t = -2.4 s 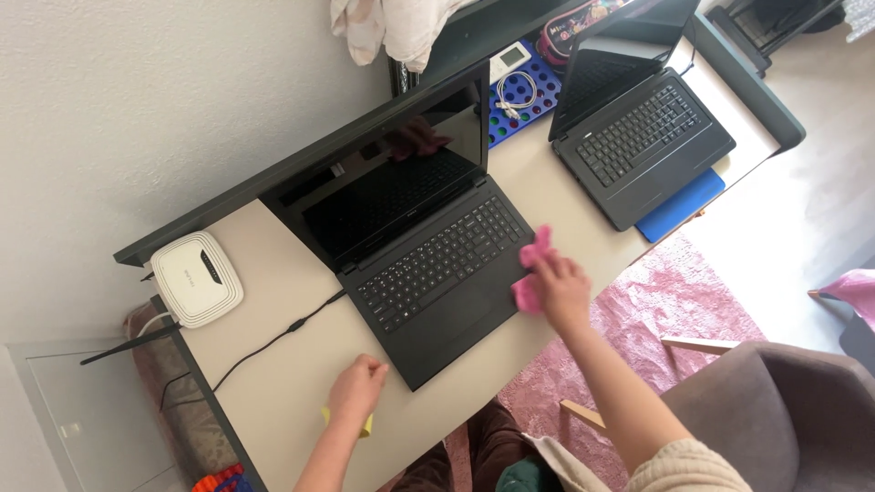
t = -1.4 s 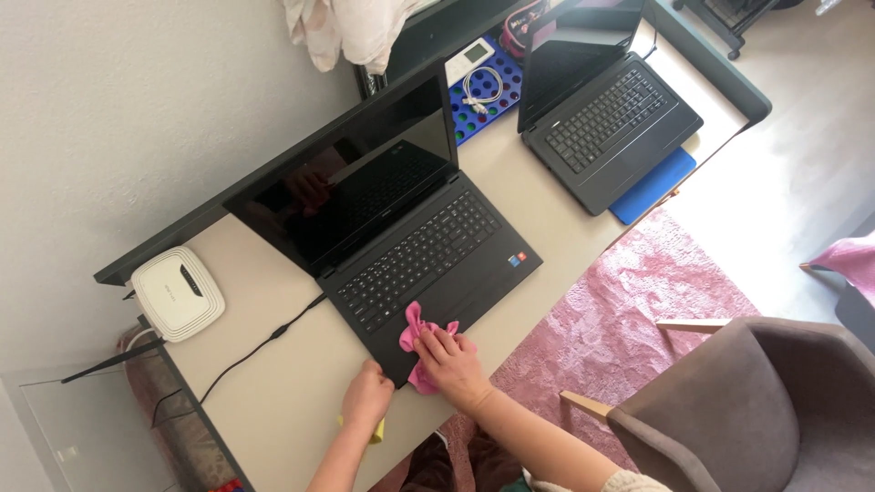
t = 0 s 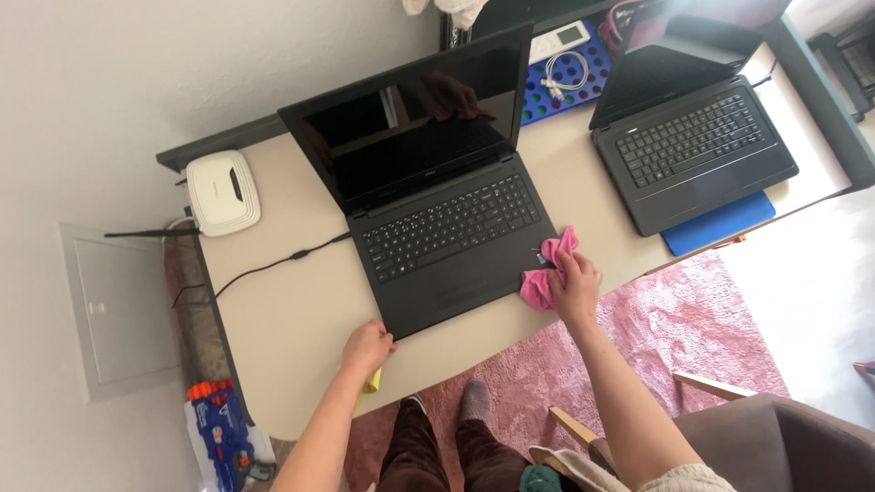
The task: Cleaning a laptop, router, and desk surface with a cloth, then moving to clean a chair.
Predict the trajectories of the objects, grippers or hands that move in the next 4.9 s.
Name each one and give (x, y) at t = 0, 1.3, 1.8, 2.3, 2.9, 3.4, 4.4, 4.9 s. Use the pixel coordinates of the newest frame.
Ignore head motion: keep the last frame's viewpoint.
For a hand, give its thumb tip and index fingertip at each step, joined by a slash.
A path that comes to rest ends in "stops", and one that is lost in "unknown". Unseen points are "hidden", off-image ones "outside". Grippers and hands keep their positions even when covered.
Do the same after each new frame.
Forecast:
pink cloth: (548, 269) (420, 357) (458, 351) (603, 307) (534, 331) (434, 390) (514, 326) (507, 326)
yellow cloth: (372, 380) (364, 408) (376, 421) (424, 358) (425, 338) (423, 332) stops
left hand: (390, 339)/(387, 341) (384, 353)/(383, 358) (401, 365)/(395, 368) (487, 361)/(474, 354) (477, 367)/(475, 345) (470, 362)/(471, 345) (464, 359)/(468, 348) (461, 362)/(465, 347)
right hand: (548, 272)/(557, 252) (429, 375)/(420, 355) (456, 373)/(452, 350) (600, 305)/(607, 299) (535, 330)/(533, 322) (455, 377)/(448, 371) (535, 321)/(525, 311) (534, 319)/(517, 315)

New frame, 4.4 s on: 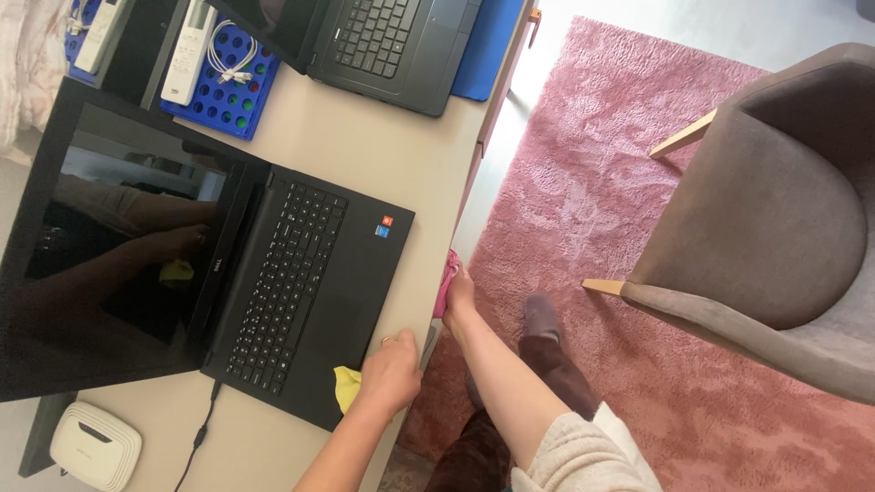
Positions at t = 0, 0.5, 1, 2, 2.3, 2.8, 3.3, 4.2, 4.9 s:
pink cloth: (446, 283) (447, 285) (470, 214) (486, 136) (503, 96) (535, 7) outside outside (534, 26)
yellow cloth: (347, 387) (344, 393) (347, 384) (388, 210) (390, 212) stops
left hand: (412, 368)/(407, 355) (413, 372)/(404, 358) (415, 357)/(408, 350) (464, 188)/(443, 182) (457, 198)/(445, 185) (456, 202)/(447, 186) stops
right hand: (457, 261)/(444, 260) (462, 257)/(446, 267) (473, 194)/(464, 194) (483, 130)/(491, 132) (502, 83)/(504, 91) outside/(533, 7) outside outside outside/(531, 9)

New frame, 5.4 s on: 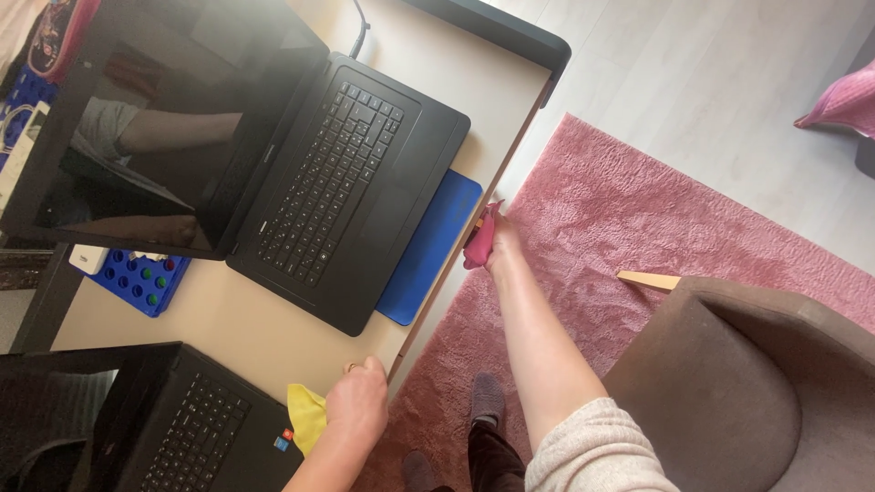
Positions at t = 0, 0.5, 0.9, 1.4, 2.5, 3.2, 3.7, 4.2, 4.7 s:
pink cloth: (481, 238) (471, 250) (439, 302) (410, 366) (362, 487) outside outside outside outside
yellow cloth: (306, 415) (306, 414) (307, 410) (319, 386) outside outside outside outside outside
left hand: (370, 398)/(371, 382) (370, 397)/(371, 382) (372, 384)/(372, 377) (392, 371)/(382, 356) outside outside outside outside outside
right hand: (487, 210)/(477, 213) (496, 220)/(479, 225) (449, 275)/(442, 283) (401, 362)/(400, 365) outside/(367, 472) outside outside outside outside

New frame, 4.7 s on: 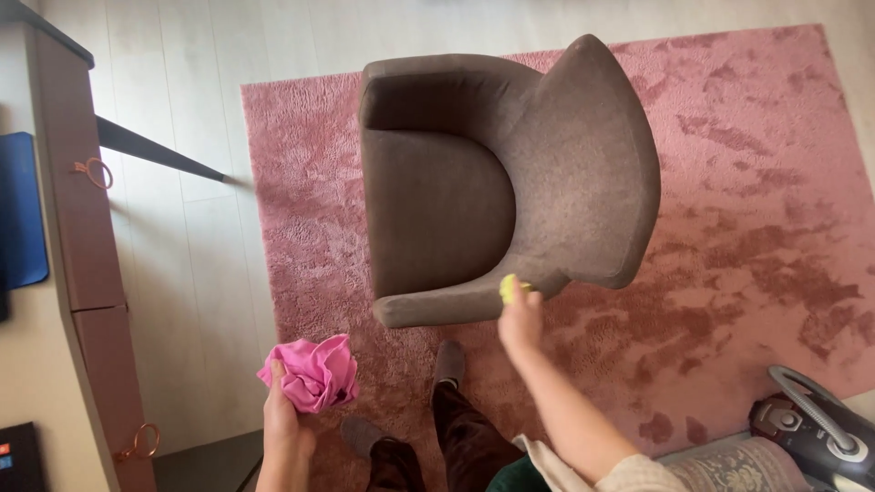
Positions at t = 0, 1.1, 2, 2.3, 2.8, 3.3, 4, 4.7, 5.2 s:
pink cloth: (312, 372) (354, 349) (352, 338) (354, 345) (356, 357) (358, 369) (370, 380) (379, 383) (377, 382)
yellow cloth: (511, 288) (624, 234) (595, 109) (549, 106) (600, 33) (508, 52) (337, 135) (338, 110) (479, 162)
left hand: (275, 361)/(299, 355) (416, 333)/(394, 298) (415, 349)/(392, 313) (416, 352)/(392, 316) (414, 357)/(392, 322) (406, 356)/(395, 327) (409, 349)/(405, 332) (415, 351)/(413, 333) (413, 356)/(413, 334)
right hand: (513, 291)/(513, 285) (626, 236)/(636, 223) (591, 121)/(607, 96) (569, 113)/(567, 89) (605, 36)/(606, 30) (513, 48)/(501, 52) (341, 125)/(336, 129) (347, 109)/(340, 99) (481, 157)/(479, 156)

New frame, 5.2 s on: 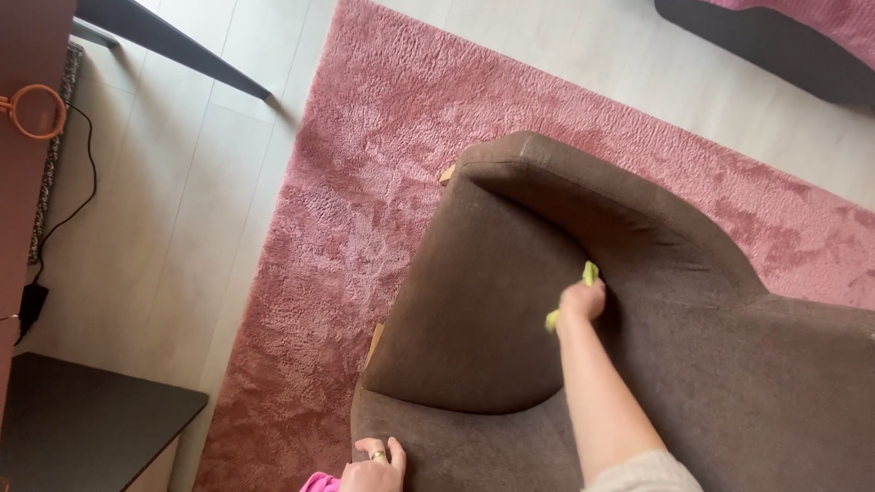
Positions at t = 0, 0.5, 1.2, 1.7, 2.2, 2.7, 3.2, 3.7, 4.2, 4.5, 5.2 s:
pink cloth: (320, 482) (326, 486) (325, 484) (329, 485) (319, 485) (310, 484) outside outside outside outside outside
yellow cloth: (580, 287) (512, 234) (546, 234) (448, 204) (525, 234) (582, 336) (471, 405) (405, 378) (545, 352) (439, 340) (489, 307)
left hand: (376, 467)/(389, 436) (371, 479)/(394, 442) (369, 478)/(393, 441) (363, 480)/(394, 443) unknown
right hand: (586, 287)/(584, 278) (495, 227)/(497, 201) (538, 243)/(542, 224) (420, 200)/(410, 197) (542, 247)/(529, 221) (590, 342)/(588, 336) (483, 408)/(477, 414) (427, 386)/(420, 369) (565, 356)/(545, 360) (441, 353)/(452, 339) (511, 308)/(493, 320)

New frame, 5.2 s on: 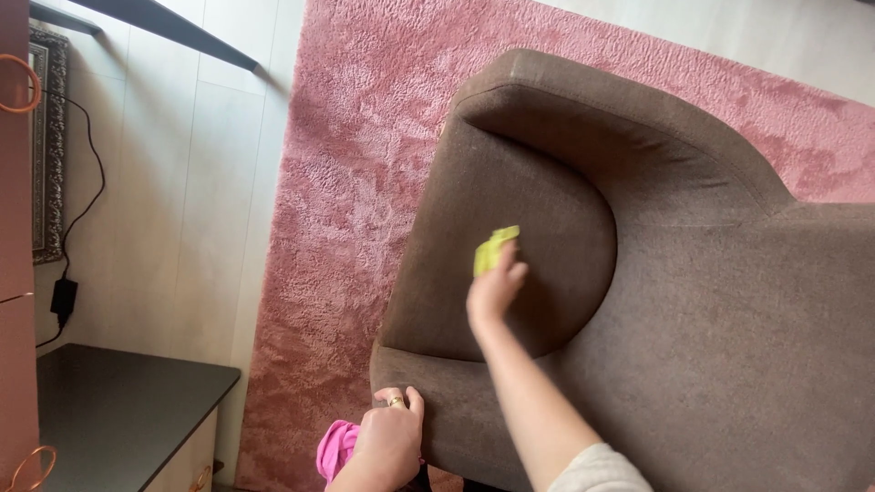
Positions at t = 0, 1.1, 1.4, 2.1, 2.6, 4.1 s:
yellow cloth: (494, 250) (402, 300) (474, 169) (431, 162) (381, 324) outside
left hand: (413, 453)/(407, 387) (416, 445)/(412, 386) (415, 443)/(410, 387) (418, 432)/(415, 386) (420, 435)/(412, 388) (410, 429)/(389, 382)
right hand: (516, 248)/(500, 263) (417, 268)/(410, 269) (494, 165)/(485, 149) (430, 171)/(434, 157) (381, 347)/(374, 341) outside

